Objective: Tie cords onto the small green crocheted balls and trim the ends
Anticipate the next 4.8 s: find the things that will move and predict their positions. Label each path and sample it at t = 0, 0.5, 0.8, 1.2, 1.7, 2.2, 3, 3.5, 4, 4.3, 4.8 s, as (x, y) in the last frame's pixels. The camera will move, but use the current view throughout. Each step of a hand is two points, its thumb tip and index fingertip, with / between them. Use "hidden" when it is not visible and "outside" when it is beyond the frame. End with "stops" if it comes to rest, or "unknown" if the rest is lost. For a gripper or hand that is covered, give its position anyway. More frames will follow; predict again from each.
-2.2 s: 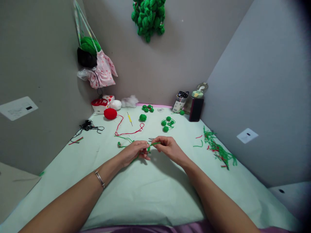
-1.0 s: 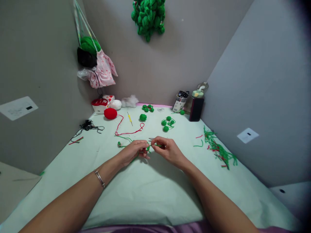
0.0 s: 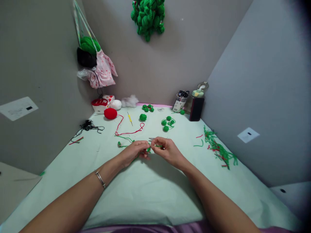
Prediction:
left hand: (152, 145)/(148, 150) (153, 146)/(152, 146) (152, 145)/(149, 146) (152, 145)/(150, 147) (153, 146)/(149, 147) (153, 144)/(150, 148) (153, 145)/(150, 146) (153, 146)/(151, 144) (152, 143)/(147, 142) (151, 143)/(147, 142) (150, 143)/(151, 141)
right hand: (152, 147)/(152, 149) (151, 143)/(153, 147) (152, 146)/(151, 147) (152, 149)/(151, 150) (152, 148)/(152, 149) (152, 146)/(152, 149) (155, 136)/(156, 141) (155, 137)/(155, 139) (149, 147)/(150, 150) (149, 147)/(153, 151) (161, 140)/(156, 136)

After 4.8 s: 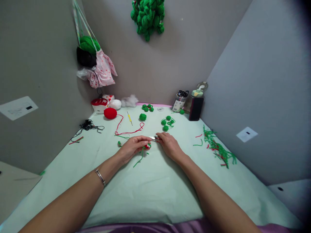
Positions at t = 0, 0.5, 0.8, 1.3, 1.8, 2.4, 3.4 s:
small green and red crocheted piece: (147, 146) (145, 142) (145, 141) (148, 145) (148, 145) (144, 140) (139, 150)
orange thread snips: (156, 138) (160, 133) (152, 142) (152, 143) (156, 141) hidden (175, 150)
left hand: (150, 142)/(151, 140) (148, 142)/(148, 135) (148, 143)/(149, 135) (151, 146)/(152, 139) (151, 146)/(153, 138) (146, 137)/(147, 133) (147, 137)/(145, 141)
right hand: (161, 139)/(156, 135) (162, 133)/(158, 136) (154, 141)/(156, 150) (153, 142)/(157, 151) (155, 143)/(152, 136) (152, 140)/(152, 144) (151, 142)/(149, 145)

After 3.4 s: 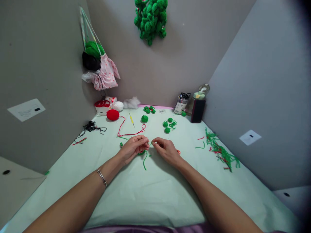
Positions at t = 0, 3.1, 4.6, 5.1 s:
small green and red crocheted piece: (141, 151) (131, 144) stops
orange thread snips: (177, 152) (169, 148) stops
tangled black yarn bundle: (90, 126) (106, 85) (102, 101) (96, 103)
black yarn strand: hidden (116, 82) (126, 133) (133, 101)
left hand: (149, 139)/(147, 143) (103, 77)/(102, 77) (104, 93)/(102, 93) (105, 95)/(101, 95)

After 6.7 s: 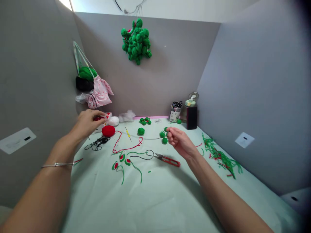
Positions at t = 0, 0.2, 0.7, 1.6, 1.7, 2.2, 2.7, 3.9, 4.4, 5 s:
black yarn strand: (152, 139) (152, 149) (153, 144) (147, 150) (147, 150) (148, 152) (157, 151) (148, 158) stops
left hand: (109, 120)/(106, 117) (135, 140)/(134, 141) (146, 154)/(145, 156) (121, 134)/(123, 132) (121, 134)/(122, 132) (128, 136)/(127, 129) (156, 155)/(155, 158) (143, 145)/(149, 149) (146, 151)/(151, 145) (146, 154)/(153, 144)
right hand: (170, 129)/(167, 130) (165, 132)/(162, 134) (171, 130)/(169, 130) (169, 131)/(166, 132) (168, 131)/(166, 133) (163, 136)/(159, 136) (157, 142)/(155, 144) (156, 141)/(154, 144) (151, 148)/(148, 151) (150, 149)/(150, 156)

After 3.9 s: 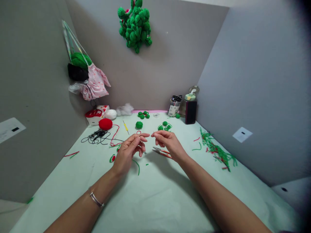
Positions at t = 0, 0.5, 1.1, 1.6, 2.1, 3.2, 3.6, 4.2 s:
black yarn strand: (145, 151) (144, 149) (144, 149) (144, 150) (144, 151) (144, 152) (144, 150) (135, 130)
left hand: (140, 137)/(146, 142) (143, 144)/(149, 138) (144, 147)/(150, 137) (143, 147)/(150, 139) (144, 147)/(150, 138) (140, 147)/(149, 137) (145, 142)/(145, 141) (109, 128)/(108, 128)
right hand: (154, 134)/(152, 137) (148, 141)/(145, 143) (147, 142)/(148, 149) (146, 143)/(148, 150) (147, 143)/(148, 150) (146, 144)/(149, 151) (148, 144)/(148, 146) (158, 136)/(157, 138)

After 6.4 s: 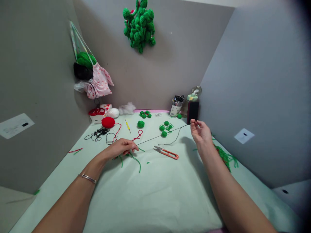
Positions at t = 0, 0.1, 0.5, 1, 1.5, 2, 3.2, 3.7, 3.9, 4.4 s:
small green and red crocheted piece: (127, 152) (127, 152) (127, 152) (127, 152) (129, 149) (139, 139) (142, 142) (143, 142) stops
black yarn strand: (160, 136) (161, 136) (152, 155) (156, 150) (156, 149) (154, 151) (156, 155) stops
thin metal yarn needle: hidden hidden hidden hidden (153, 132) (146, 140) (147, 144) hidden hidden hidden
left hand: (137, 146)/(139, 151) (138, 146)/(140, 151) (147, 151)/(145, 155) (137, 140)/(135, 144) (130, 149)/(131, 148) (140, 138)/(140, 139) (143, 143)/(140, 144) (144, 142)/(143, 140) (144, 143)/(144, 142) (143, 142)/(145, 142)

